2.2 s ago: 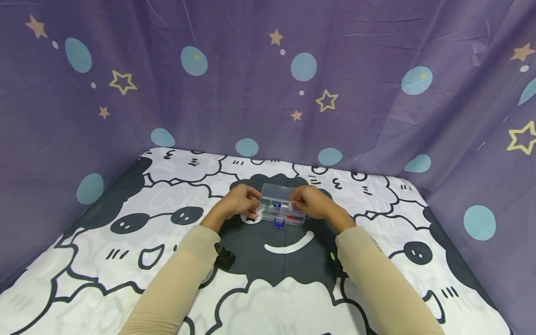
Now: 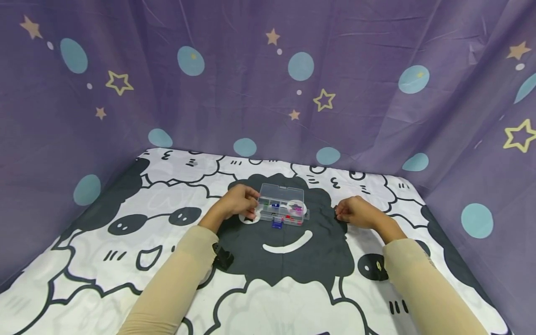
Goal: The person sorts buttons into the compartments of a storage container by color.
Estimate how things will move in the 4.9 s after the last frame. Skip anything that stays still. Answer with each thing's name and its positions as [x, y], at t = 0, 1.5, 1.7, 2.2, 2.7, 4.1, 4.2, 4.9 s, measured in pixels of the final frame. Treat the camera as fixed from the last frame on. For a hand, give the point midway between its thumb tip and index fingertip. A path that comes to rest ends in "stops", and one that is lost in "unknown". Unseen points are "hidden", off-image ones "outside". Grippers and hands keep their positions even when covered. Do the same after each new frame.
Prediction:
small button: hidden hidden hidden hidden [333, 209] [301, 203] [299, 203] [284, 205]
right hand: [332, 218] [330, 218] [329, 219] [332, 219] [329, 214] [296, 205] [294, 205] [279, 209]

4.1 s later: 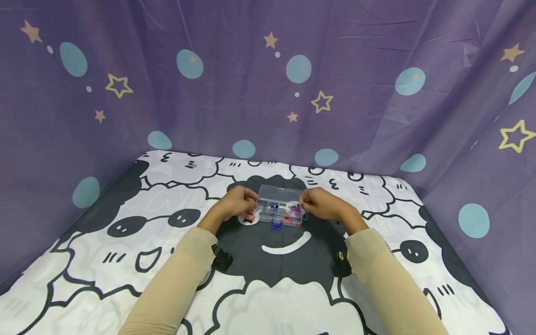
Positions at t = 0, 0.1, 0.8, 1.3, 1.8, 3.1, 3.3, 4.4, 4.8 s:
small button: [300, 204] [297, 204] [282, 206] [276, 208] hidden hidden hidden hidden hidden
right hand: [295, 206] [293, 206] [278, 210] [271, 211] [273, 210] [311, 214] [319, 216] [334, 224] [334, 223]

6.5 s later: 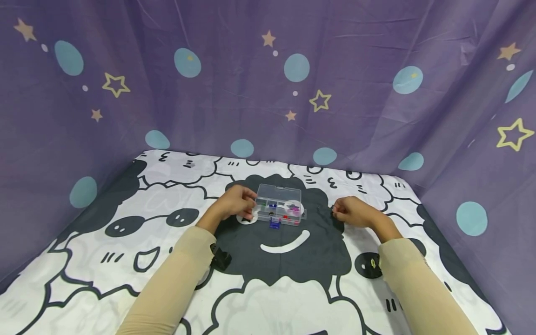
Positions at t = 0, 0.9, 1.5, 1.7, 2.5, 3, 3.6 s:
small red button: [333, 212] [318, 209] [303, 208] [300, 207] [285, 208] hidden hidden
right hand: [328, 215] [313, 211] [299, 211] [295, 211] [279, 212] [272, 211] [270, 211]

